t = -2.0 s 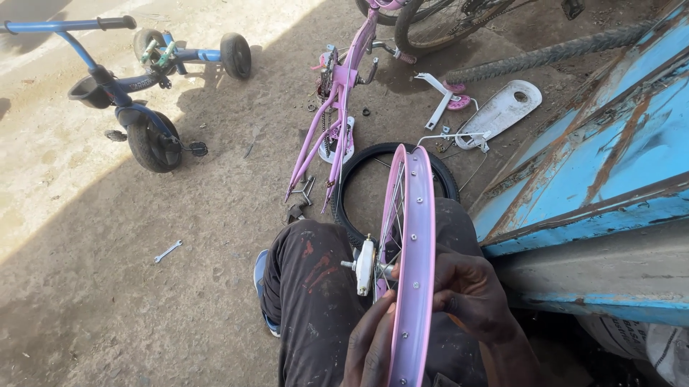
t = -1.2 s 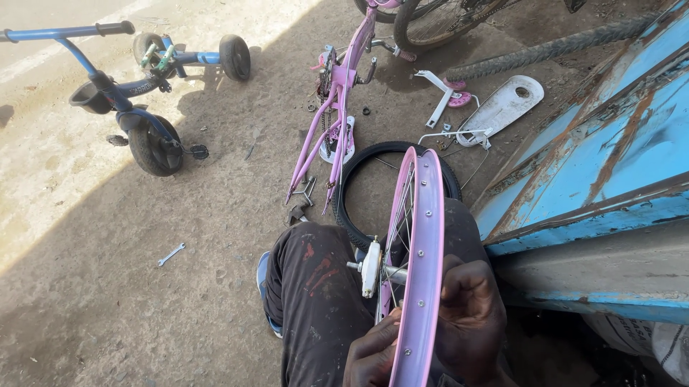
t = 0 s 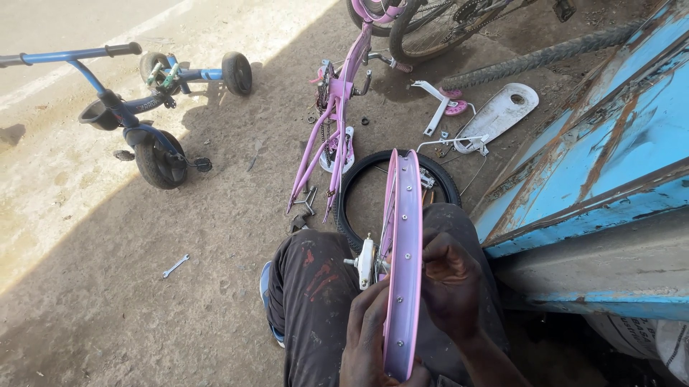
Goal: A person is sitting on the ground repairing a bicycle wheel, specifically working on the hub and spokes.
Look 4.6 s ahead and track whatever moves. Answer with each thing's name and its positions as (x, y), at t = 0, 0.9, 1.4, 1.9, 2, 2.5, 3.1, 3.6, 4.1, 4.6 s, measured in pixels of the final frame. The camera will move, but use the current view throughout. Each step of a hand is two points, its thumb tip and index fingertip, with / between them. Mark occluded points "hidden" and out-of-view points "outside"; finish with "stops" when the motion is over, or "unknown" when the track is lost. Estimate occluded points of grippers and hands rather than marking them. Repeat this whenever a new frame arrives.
pink spoked bicycle wheel: (399, 267) (370, 269) (380, 261) (379, 259) (371, 265) (351, 266) (341, 255) (372, 264) (381, 263) (351, 274)
round metal spoke wrench: hidden (402, 257) (410, 257) (408, 234) (404, 238) (391, 244) (402, 254) (412, 263) (418, 266) hidden
left hand: (417, 358)/(401, 287) (378, 335)/(364, 256) (404, 350)/(379, 264) (399, 350)/(379, 260) (388, 347)/(369, 261) (348, 333)/(322, 255) (368, 357)/(345, 300) (384, 364)/(371, 286) (389, 366)/(378, 290) (340, 354)/(325, 269)
right hand: (403, 275)/(418, 268) (370, 256)/(371, 251) (388, 250)/(377, 236) (386, 242)/(385, 191) (378, 245)/(378, 195) (355, 252)/(363, 216) (361, 275)/(352, 271) (380, 270)/(379, 256) (393, 269)/(387, 252) (381, 249)/(373, 229)

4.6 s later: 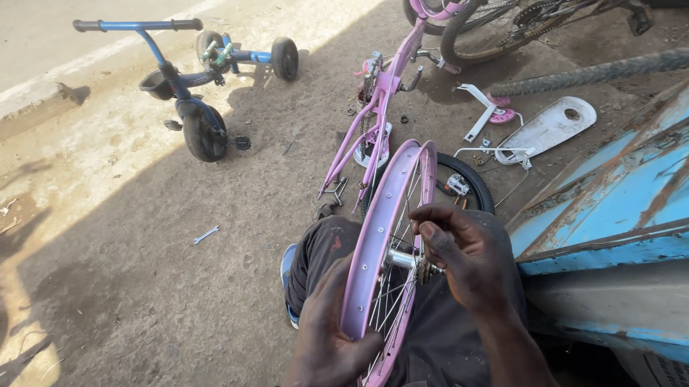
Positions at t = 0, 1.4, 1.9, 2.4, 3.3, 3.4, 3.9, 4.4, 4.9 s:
pink spoked bicycle wheel: (390, 259) (339, 254) (336, 253) (335, 253) (342, 239) (339, 238) (346, 245) (385, 259) (406, 259)
round metal spoke wrench: hidden (316, 223) (311, 220) (311, 223) (356, 242) (354, 244) hidden hidden hidden
left hand: (371, 336)/(363, 251) (306, 321)/(276, 239) (303, 321)/(275, 241) (302, 323)/(277, 242) (344, 324)/(316, 251) (342, 327)/(316, 252) (360, 337)/(334, 266) (393, 330)/(378, 297) (418, 336)/(393, 295)
right hand: (422, 238)/(415, 216) (325, 232)/(309, 208) (318, 223)/(307, 205) (319, 235)/(310, 218) (331, 254)/(327, 216) (335, 262)/(326, 217) (361, 273)/(364, 264) (372, 279)/(383, 245) (396, 282)/(421, 256)

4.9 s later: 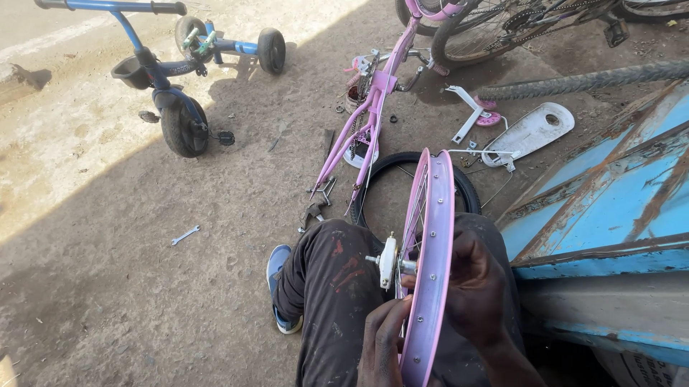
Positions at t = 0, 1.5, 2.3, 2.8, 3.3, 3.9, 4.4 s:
pink spoked bicycle wheel: (425, 267) (427, 258) (393, 254) (372, 264) (367, 263) stops
round metal spoke wrench: hidden hidden (420, 249) (384, 232) (349, 215) (363, 227) (342, 224)
left hand: (438, 346)/(411, 303) (432, 365)/(423, 285) (412, 341)/(386, 260) (377, 337)/(344, 262) (344, 341)/(319, 257) (333, 341)/(310, 256) (336, 352)/(308, 262)
right hand: (415, 290)/(441, 263) (436, 278)/(432, 246) (388, 248)/(400, 226) (358, 240)/(368, 230) (340, 239)/(341, 229) (365, 239)/(362, 226) (343, 224)/(332, 202)

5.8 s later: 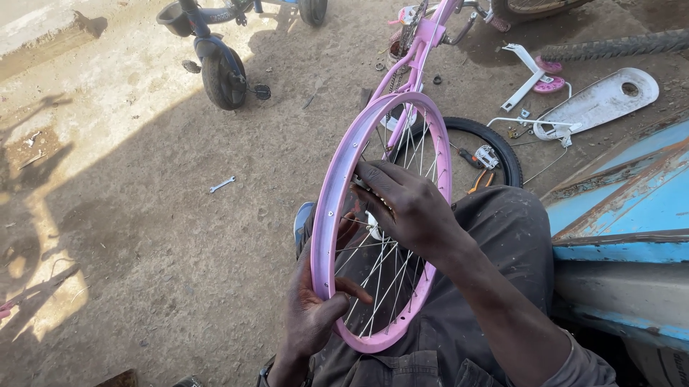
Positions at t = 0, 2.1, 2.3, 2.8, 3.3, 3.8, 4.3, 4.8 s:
pink spoked bicycle wheel: (381, 221) (466, 222) (478, 232) (472, 247) (419, 250) (409, 250) (428, 250) (435, 250)
round metal spoke wrench: (361, 184) (504, 194) (527, 200) (509, 218) (444, 203) (454, 220) (463, 234) (472, 247)
left hand: (342, 311)/(323, 223) (455, 323)/(465, 236) (477, 321)/(476, 235) (510, 245)/(490, 174) (410, 293)/(397, 189) (418, 326)/(413, 264) (433, 340)/(430, 277) (435, 356)/(432, 288)
right hand: (357, 196)/(350, 165) (489, 197)/(482, 188) (525, 207)/(515, 200) (508, 217)/(494, 215) (431, 213)/(432, 188) (401, 232)/(401, 200) (415, 244)/(422, 207) (446, 254)/(454, 234)

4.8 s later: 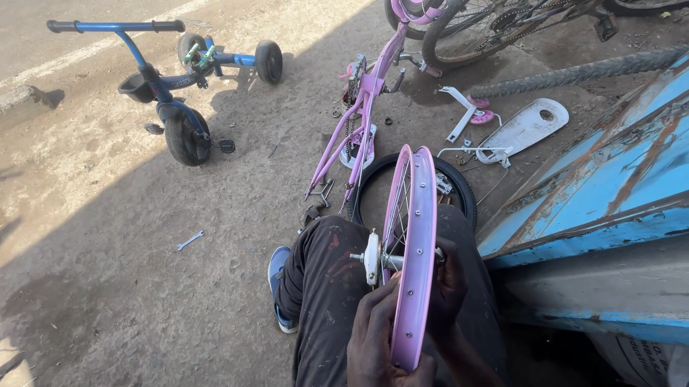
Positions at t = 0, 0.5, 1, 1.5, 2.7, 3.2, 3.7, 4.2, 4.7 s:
pink spoked bicycle wheel: (408, 260) (372, 256) (366, 252) (354, 252) (340, 259) (334, 262) (337, 258) stops
round metal spoke wrench: (439, 254) (390, 245) (383, 237) (391, 247) (328, 224) (321, 234) (320, 237) (329, 243) (361, 258)
left hand: (420, 355)/(409, 291) (381, 333)/(373, 290) (380, 337)/(366, 289) (366, 324)/(345, 275) (325, 291)/(306, 241) (323, 290)/(298, 241) (327, 286)/(297, 241) (327, 294)/(295, 241) (353, 308)/(326, 252)
right hand: (419, 264)/(423, 245) (383, 254)/(379, 239) (374, 241)/(374, 226) (378, 252)/(375, 237) (324, 240)/(319, 215) (325, 246)/(306, 224) (316, 250)/(298, 234) (315, 257)/(306, 226) (359, 271)/(351, 247)

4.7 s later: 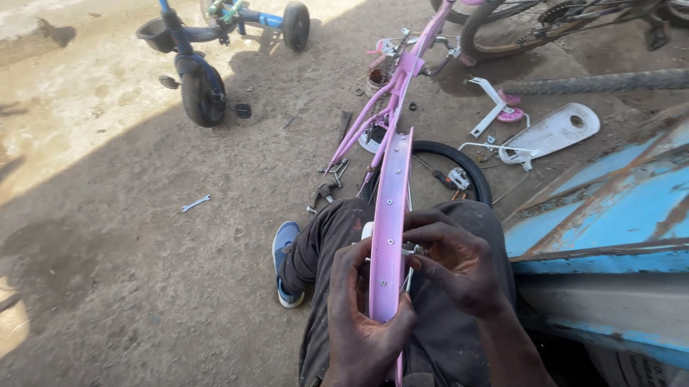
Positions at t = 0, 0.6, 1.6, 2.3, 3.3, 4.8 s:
pink spoked bicycle wheel: (391, 245) (441, 262) (393, 252) (392, 258) (408, 259) (472, 258)
round metal spoke wrench: (412, 250) hidden (355, 234) (357, 246) (380, 248) (491, 278)
left hand: (403, 304)/(379, 240) (460, 344)/(441, 283) (338, 305)/(324, 229) (340, 316)/(326, 240) (369, 324)/(354, 241) (470, 312)/(461, 253)
right hand: (409, 265)/(403, 238) (421, 282)/(452, 253) (351, 248)/(360, 196) (349, 278)/(356, 272) (384, 278)/(385, 268) (499, 289)/(495, 280)

